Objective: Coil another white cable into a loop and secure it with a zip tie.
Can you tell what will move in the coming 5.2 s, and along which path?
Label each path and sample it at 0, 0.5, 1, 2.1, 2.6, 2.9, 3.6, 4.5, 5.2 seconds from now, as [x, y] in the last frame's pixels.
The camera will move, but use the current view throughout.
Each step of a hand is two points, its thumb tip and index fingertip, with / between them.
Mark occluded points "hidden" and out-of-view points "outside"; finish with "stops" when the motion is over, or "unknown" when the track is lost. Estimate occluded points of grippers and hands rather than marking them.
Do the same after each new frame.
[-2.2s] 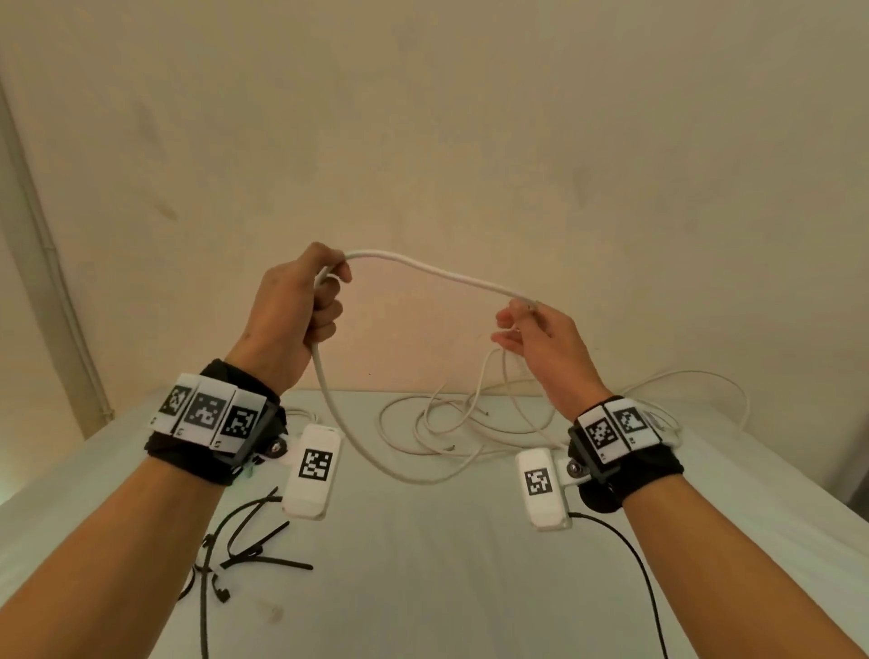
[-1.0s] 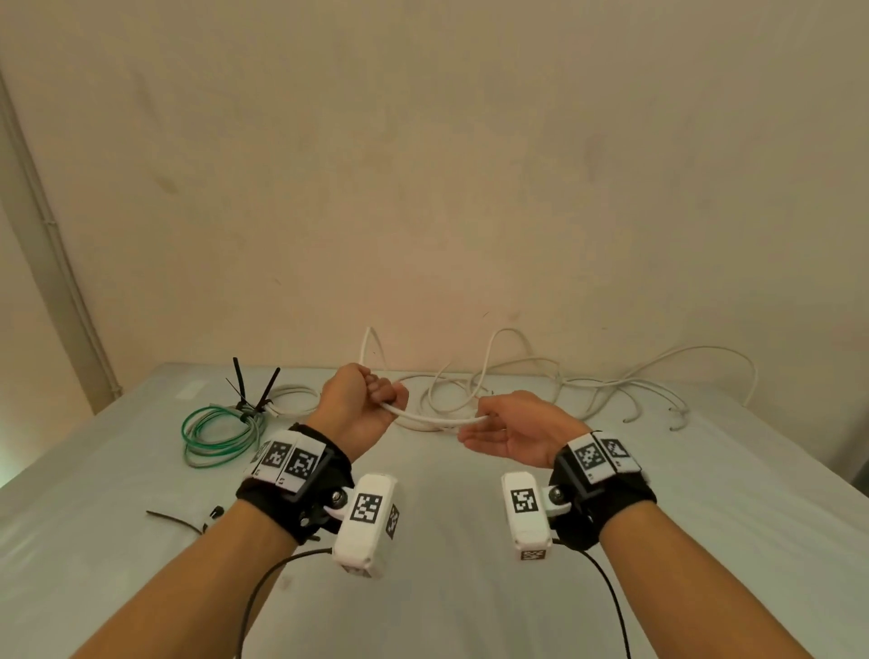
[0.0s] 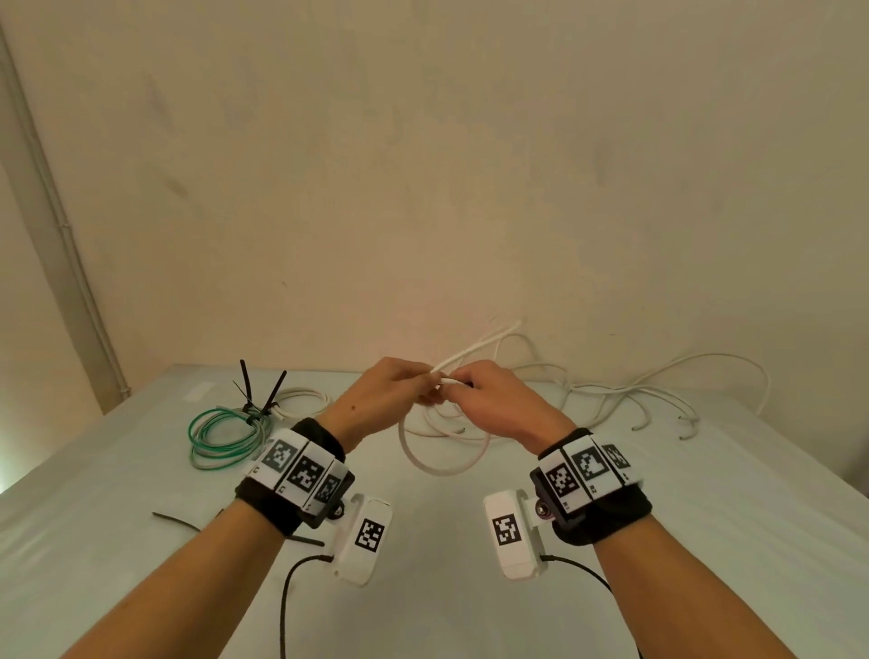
white cable: [444, 401] [430, 401] [436, 382] [439, 379] [431, 370] [412, 377] [409, 345] [423, 381] [416, 373]
left hand: [434, 371]/[450, 391] [424, 368]/[432, 399] [412, 359]/[411, 366] [418, 334]/[448, 339] [414, 321]/[443, 326] [393, 297]/[423, 296] [425, 329]/[442, 344] [404, 324]/[396, 357] [405, 314]/[383, 351]
right hand: [446, 384]/[436, 399] [455, 388]/[456, 336] [456, 338]/[463, 358] [481, 337]/[468, 361] [469, 327]/[457, 354] [417, 389]/[426, 398] [439, 370]/[430, 366] [423, 374]/[428, 379] [432, 375]/[428, 378]

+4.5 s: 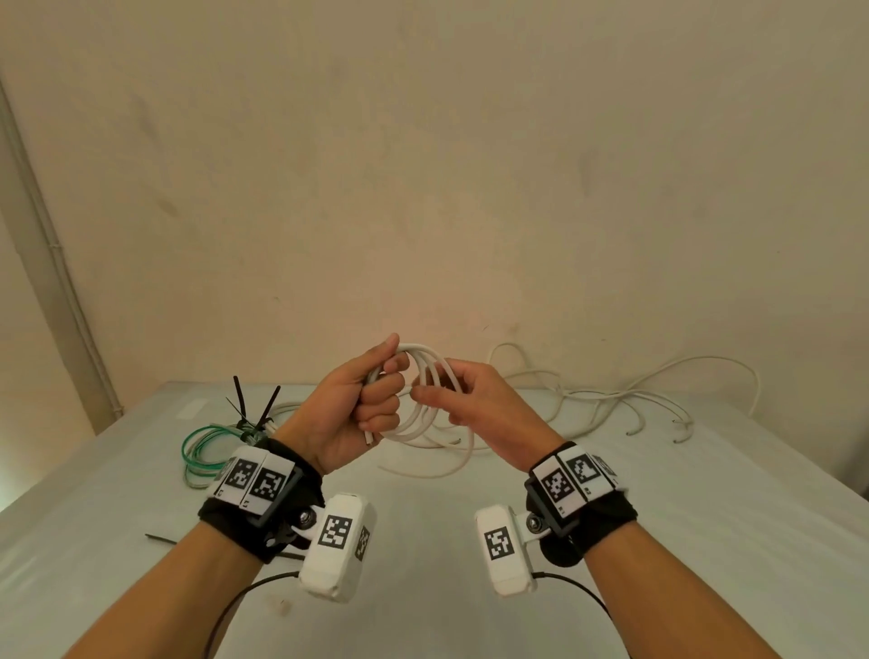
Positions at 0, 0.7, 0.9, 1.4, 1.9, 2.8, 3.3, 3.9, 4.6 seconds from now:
white cable: [414, 394] [407, 386] [390, 354] [391, 337] [403, 367] [414, 391] [397, 405] [313, 425] [211, 472]
left hand: [394, 338]/[387, 371] [395, 328]/[373, 365] [353, 306]/[341, 341] [416, 320]/[420, 356] [430, 359]/[413, 383] [394, 331]/[393, 373] [383, 345]/[387, 389] [304, 377]/[312, 412] [188, 392]/[189, 452]
right hand: [414, 387]/[420, 391] [424, 388]/[419, 390] [436, 366]/[422, 389] [416, 435]/[390, 408] [412, 401]/[439, 397] [429, 366]/[419, 384] [415, 357]/[412, 386] [339, 375]/[333, 410] [241, 425]/[228, 472]

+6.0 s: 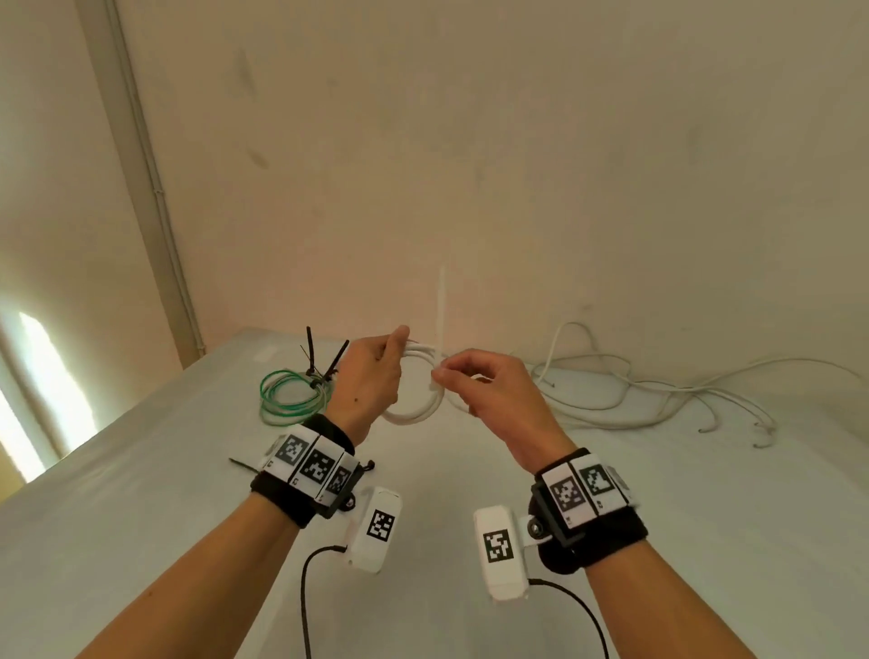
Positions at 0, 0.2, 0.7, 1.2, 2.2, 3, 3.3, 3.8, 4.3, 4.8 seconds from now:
white cable: [411, 382] [450, 378] [464, 368] [472, 382] [478, 388] [490, 404] [489, 406] [488, 412] [486, 413] [478, 412]
white zip tie: [441, 319] [450, 324] [446, 322] [472, 341] [456, 325] [479, 345] [475, 356] [471, 359] [477, 354] [463, 352]
left hand: [404, 323]/[398, 368] [437, 315]/[435, 356] [461, 319]/[468, 341] [484, 344]/[492, 354] [473, 321]/[482, 347] [485, 355]/[474, 376] [481, 362]/[479, 378] [470, 367]/[484, 361] [483, 338]/[500, 341] [462, 327]/[464, 352]
right hand: [438, 370]/[437, 378] [448, 364]/[450, 370] [511, 327]/[521, 347] [493, 329]/[464, 382] [496, 339]/[479, 340] [502, 337]/[497, 343] [495, 336]/[497, 353] [489, 362]/[490, 365] [496, 354]/[491, 353] [486, 355]/[483, 357]

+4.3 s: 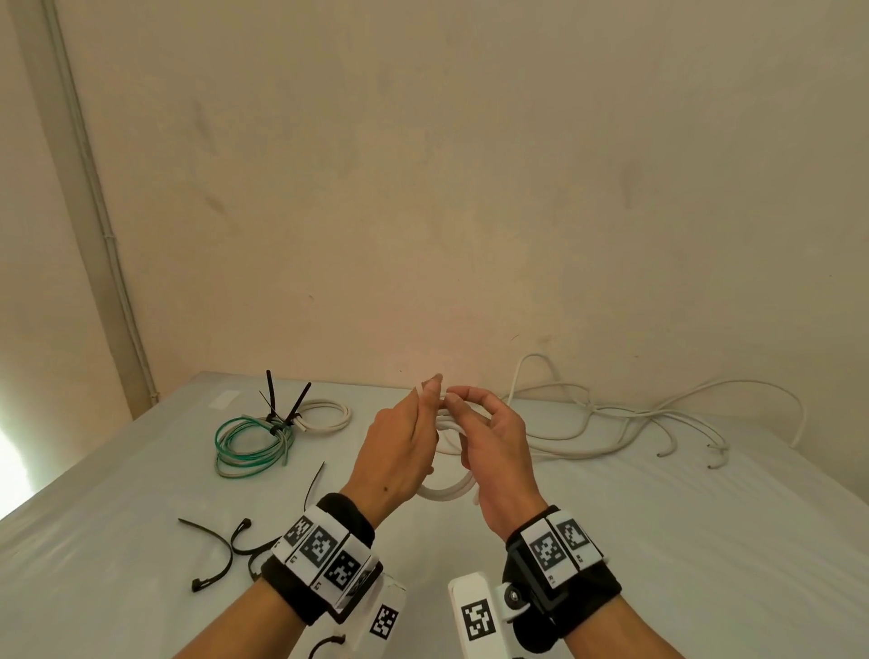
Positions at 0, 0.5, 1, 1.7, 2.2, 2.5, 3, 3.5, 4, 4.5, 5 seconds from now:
white cable: [445, 455] [437, 455] [436, 453] [436, 454] [438, 452] [439, 446] [445, 438] [444, 439] [453, 438] [461, 436] [477, 443]
white zip tie: [434, 395] [420, 394] [436, 396] [438, 394] [437, 392] [437, 389] [447, 382] [448, 388] [454, 386] [466, 384] [479, 396]
left hand: [439, 380]/[457, 381] [418, 369]/[422, 394] [417, 382]/[418, 414] [428, 399]/[431, 418] [427, 394]/[422, 415] [432, 389]/[419, 409] [440, 378]/[432, 400] [441, 379]/[452, 405] [446, 368]/[456, 397] [452, 375]/[455, 381] [467, 391]/[480, 387]
right hand: [453, 394]/[450, 393] [443, 396]/[441, 398] [447, 401]/[441, 395] [451, 397]/[443, 388] [449, 398]/[443, 389] [448, 393]/[442, 384] [452, 388]/[449, 378] [457, 384]/[448, 384] [467, 384]/[451, 382] [477, 384]/[465, 382] [483, 389]/[476, 390]

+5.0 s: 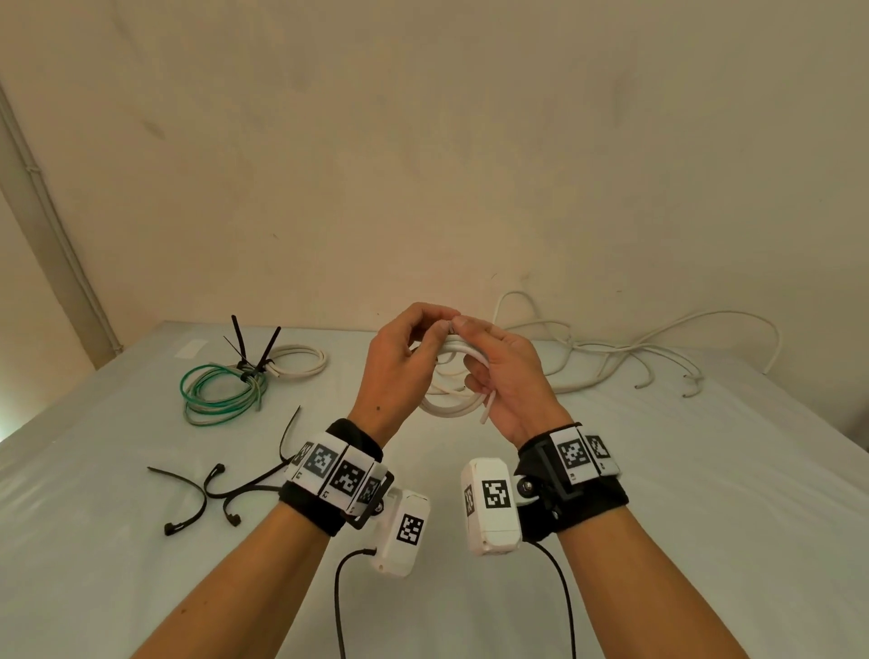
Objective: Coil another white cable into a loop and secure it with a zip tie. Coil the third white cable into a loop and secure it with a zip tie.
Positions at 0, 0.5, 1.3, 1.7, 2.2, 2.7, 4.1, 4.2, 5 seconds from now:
white cable: [452, 378] [451, 379] [456, 383] [451, 384] [442, 390] [443, 398] [398, 341] [385, 332] [303, 351]
white zip tie: [454, 330] [447, 344] [456, 337] [444, 328] [434, 342] [427, 350] [378, 317] [367, 309] hidden
left hand: [441, 324]/[454, 320] [447, 326]/[445, 342] [455, 344]/[461, 345] [445, 334]/[448, 339] [434, 326]/[425, 334] [425, 323]/[432, 333] [367, 304]/[382, 321] [347, 316]/[359, 327] [280, 351]/[292, 359]
right hand: [458, 322]/[451, 325] [459, 332]/[451, 329] [468, 316]/[464, 318] [453, 313]/[443, 343] [441, 345]/[442, 357] [435, 343]/[442, 360] [409, 324]/[393, 336] [386, 324]/[379, 336] [332, 351]/[328, 346]

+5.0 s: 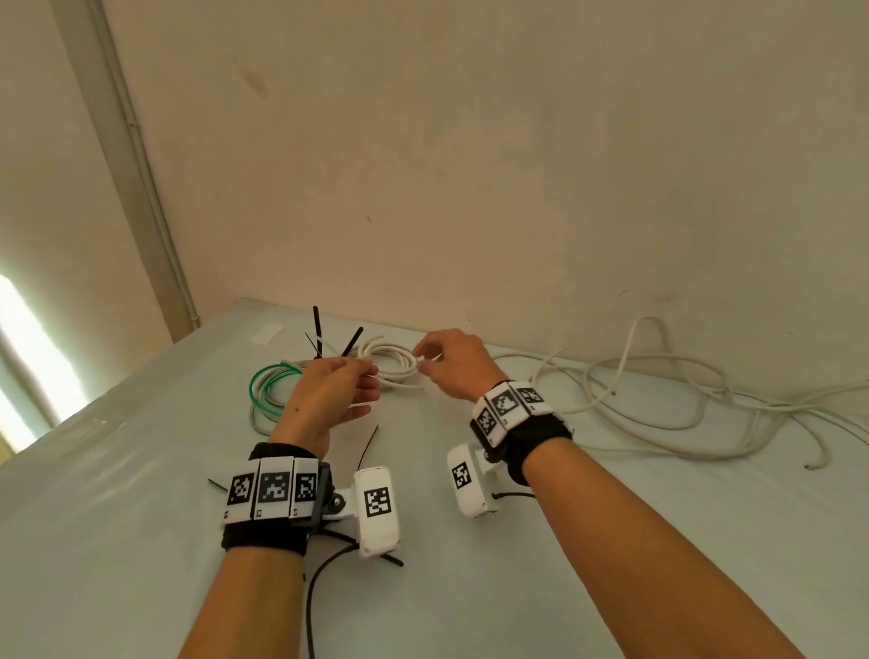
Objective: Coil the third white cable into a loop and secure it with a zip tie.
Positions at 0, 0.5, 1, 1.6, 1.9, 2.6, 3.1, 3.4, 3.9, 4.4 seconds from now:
white cable: [625, 383] [600, 388] [499, 387] [562, 425] [550, 440] [517, 398] [535, 389] [530, 387] [540, 378] [517, 371]
left hand: [365, 360]/[377, 371] [445, 361]/[454, 376] [501, 339]/[524, 349] [457, 326]/[473, 344] [473, 351]/[487, 361] [469, 328]/[490, 340] [528, 367]/[556, 385] [519, 356]/[548, 376] [569, 341]/[581, 299] [525, 324]/[539, 337]
right hand: [420, 364]/[415, 356] [588, 404]/[586, 395] [526, 404]/[523, 389] [669, 363]/[675, 378] [644, 404]/[611, 359] [578, 361]/[575, 389] [637, 328]/[595, 323] [603, 345]/[563, 361] [619, 349]/[667, 393] [605, 330]/[585, 367]

